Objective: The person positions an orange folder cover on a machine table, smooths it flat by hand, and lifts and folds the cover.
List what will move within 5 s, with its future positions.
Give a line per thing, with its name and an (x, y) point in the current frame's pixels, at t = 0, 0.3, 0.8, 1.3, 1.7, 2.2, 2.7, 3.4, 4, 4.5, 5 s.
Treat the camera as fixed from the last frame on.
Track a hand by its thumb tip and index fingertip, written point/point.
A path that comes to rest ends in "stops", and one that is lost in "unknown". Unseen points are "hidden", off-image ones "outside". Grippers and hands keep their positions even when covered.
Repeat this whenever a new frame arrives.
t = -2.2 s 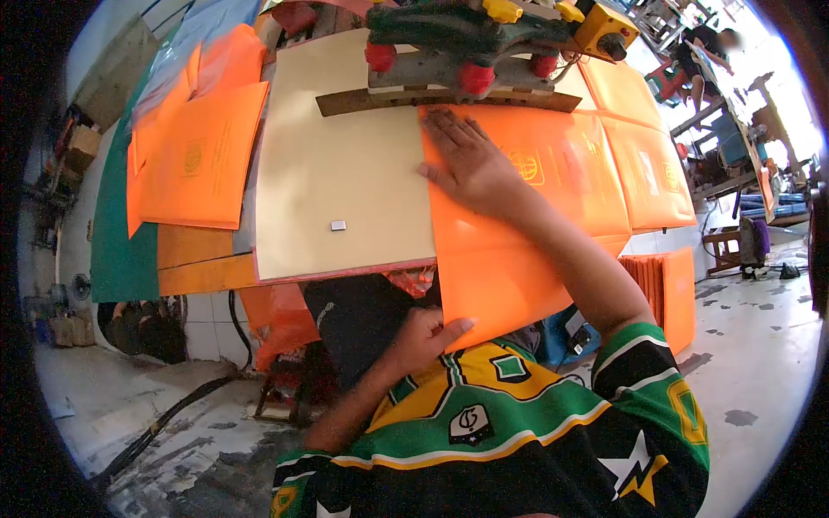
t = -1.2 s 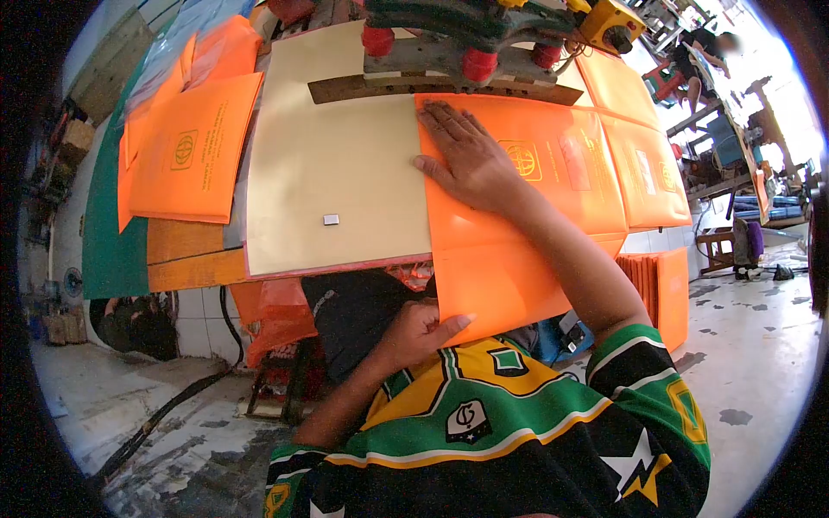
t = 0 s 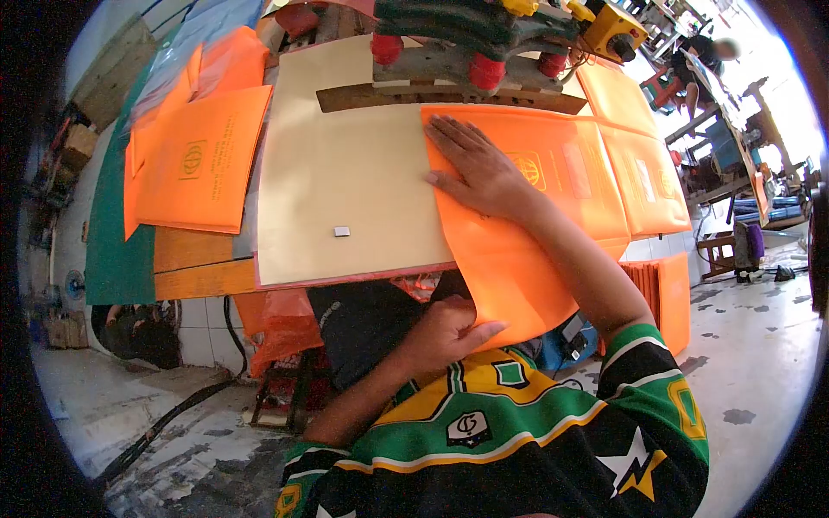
orange folder cover with gold print: (534, 229) (534, 230) (536, 230) (536, 230) (536, 231) (537, 231) (539, 233) (499, 264) (450, 251) (392, 271) (370, 264)
left hand: (501, 327)/(497, 317) (505, 326)/(501, 316) (505, 326)/(504, 316) (504, 327)/(504, 316) (506, 327)/(505, 315) (507, 327)/(505, 316) (519, 334)/(515, 320) (442, 370)/(443, 356) (277, 304)/(292, 308) (195, 248)/(198, 277) (207, 207)/(193, 232)

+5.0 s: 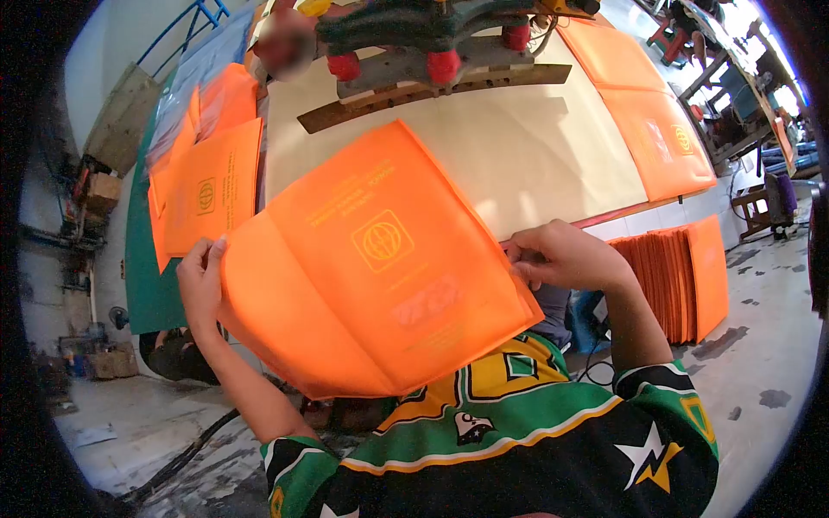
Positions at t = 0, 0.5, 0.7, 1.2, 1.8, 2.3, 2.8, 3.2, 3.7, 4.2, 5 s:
orange folder cover with gold print: (363, 269) (364, 263) (360, 262) (347, 239) (360, 237) (366, 239) (370, 244) (392, 233) (410, 224) (412, 250) (383, 254)
left hand: (219, 238)/(212, 261) (216, 235)/(210, 259) (210, 242)/(206, 263) (178, 271)/(183, 287) (178, 271)/(185, 283) (186, 268)/(192, 280) (193, 270)/(198, 281) (206, 281)/(210, 287) (229, 238)/(213, 222) (446, 189)/(411, 117) (351, 140)/(339, 154)
right hand: (514, 264)/(518, 260) (434, 163)/(452, 161) (436, 164)/(447, 163) (444, 162)/(446, 161) (458, 154)/(451, 165) (468, 149)/(463, 173) (475, 162)/(472, 176) (538, 128)/(528, 133) (557, 126)/(543, 129) (507, 161)/(502, 177) (477, 200)/(477, 205)

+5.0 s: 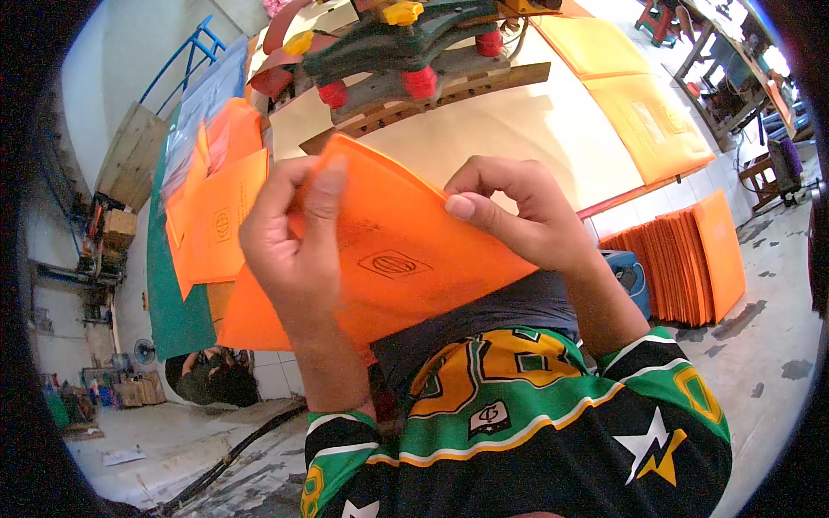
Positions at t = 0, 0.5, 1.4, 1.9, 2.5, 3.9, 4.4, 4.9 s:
orange folder cover with gold print: (376, 259) (330, 249) (315, 256) (303, 260) (303, 265) (341, 189) (332, 292) (309, 280)
left hand: (337, 165)/(330, 178) (171, 174)/(186, 170) (127, 207)/(141, 197) (113, 228)/(116, 216) (116, 232)/(122, 220) (127, 268)/(133, 256) (267, 253)/(210, 202) (98, 313)/(102, 304)
right hand: (454, 203)/(458, 209) (483, 217)/(485, 213) (481, 216)/(484, 215) (481, 225)/(479, 213) (476, 214)/(474, 223) (451, 53)/(440, 60) (316, 231)/(317, 209) (503, 240)/(497, 213)

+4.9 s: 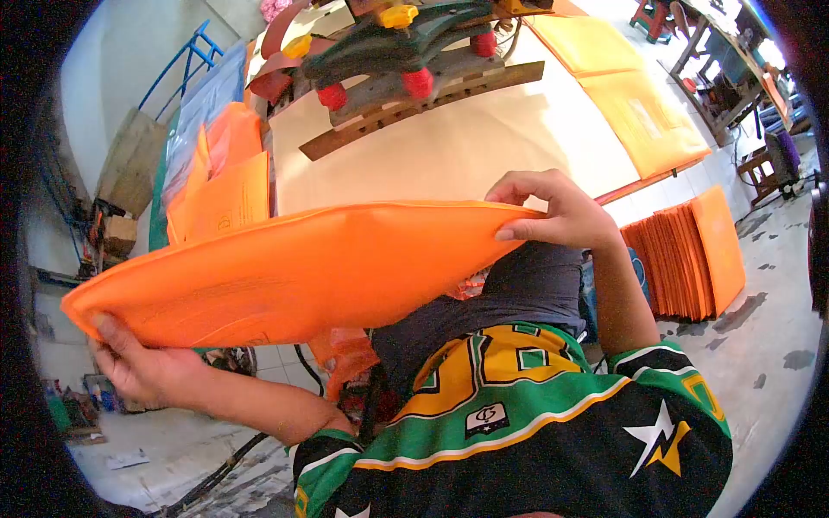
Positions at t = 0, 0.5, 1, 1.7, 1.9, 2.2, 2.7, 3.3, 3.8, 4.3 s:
orange folder cover with gold print: (311, 276) (362, 255) (383, 265) (340, 271) (327, 257) (327, 245) (332, 239) (349, 216) (316, 229) (347, 265)
left hand: (102, 312)/(106, 304) (130, 347)/(134, 338) (172, 311)/(153, 301) (159, 245)/(159, 249) (101, 275)/(108, 266) (87, 288)/(98, 273) (113, 268)/(126, 262) (124, 267)/(137, 255) (130, 317)/(139, 299) (159, 332)/(163, 314)
right hand: (500, 235)/(493, 209) (515, 151)/(517, 145) (382, 170)/(390, 150) (461, 209)/(462, 202) (492, 175)/(492, 177) (499, 136)/(492, 152) (501, 122)/(503, 162) (516, 83)/(492, 107) (449, 185)/(437, 186) (451, 202)/(438, 190)

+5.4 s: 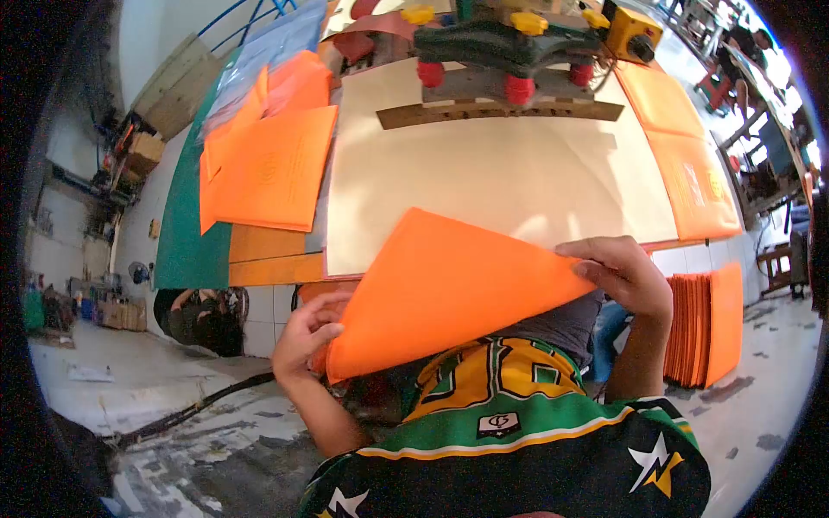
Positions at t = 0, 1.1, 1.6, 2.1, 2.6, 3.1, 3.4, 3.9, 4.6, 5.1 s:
orange folder cover with gold print: (440, 287) (392, 264) (416, 249) (451, 218) (482, 222) (492, 232) (487, 229) (477, 227) (462, 227) (465, 233)
left hand: (343, 324)/(343, 295) (260, 282)/(259, 271) (228, 276)/(224, 256) (259, 256)/(256, 242) (298, 219)/(306, 230) (313, 213)/(316, 223) (307, 216)/(310, 223) (308, 218)/(310, 226) (312, 216)/(312, 235) (307, 219)/(317, 230)
right hand: (578, 267)/(561, 250) (582, 267)/(577, 243) (613, 227)/(617, 210) (588, 193)/(580, 184) (622, 181)/(615, 193) (625, 180)/(622, 189) (627, 179)/(624, 185) (633, 177)/(626, 185) stops

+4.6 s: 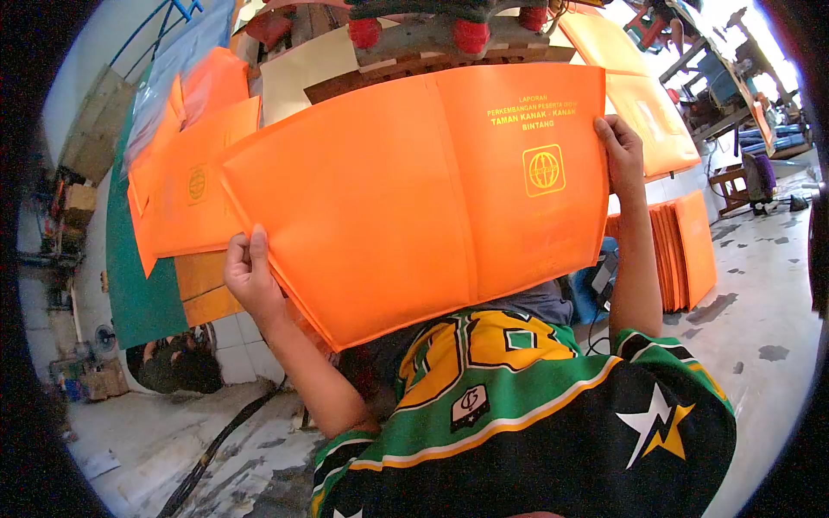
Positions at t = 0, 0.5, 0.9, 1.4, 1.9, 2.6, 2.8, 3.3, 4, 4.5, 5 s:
orange folder cover with gold print: (427, 201) (431, 206) (435, 205) (447, 199) (462, 200) (464, 196) (465, 196) (458, 192) (438, 192) (428, 206) (431, 205)
left hand: (255, 227)/(260, 249) (250, 232)/(264, 242) (252, 231)/(264, 238) (252, 226)/(264, 231) (253, 221)/(265, 231) (243, 222)/(257, 237) (245, 222)/(260, 236) (240, 229)/(255, 237) (235, 241)/(251, 251) (248, 229)/(260, 239) (174, 261)/(170, 256)
right hand: (599, 121)/(591, 129) (599, 119)/(591, 129) (599, 120)/(591, 129) (595, 124)/(589, 133) (593, 126)/(586, 130) (594, 127)/(586, 129) (595, 127)/(586, 131) (597, 126)/(587, 130) (606, 126)/(597, 135) (596, 128)/(599, 147) (600, 128)/(605, 149)

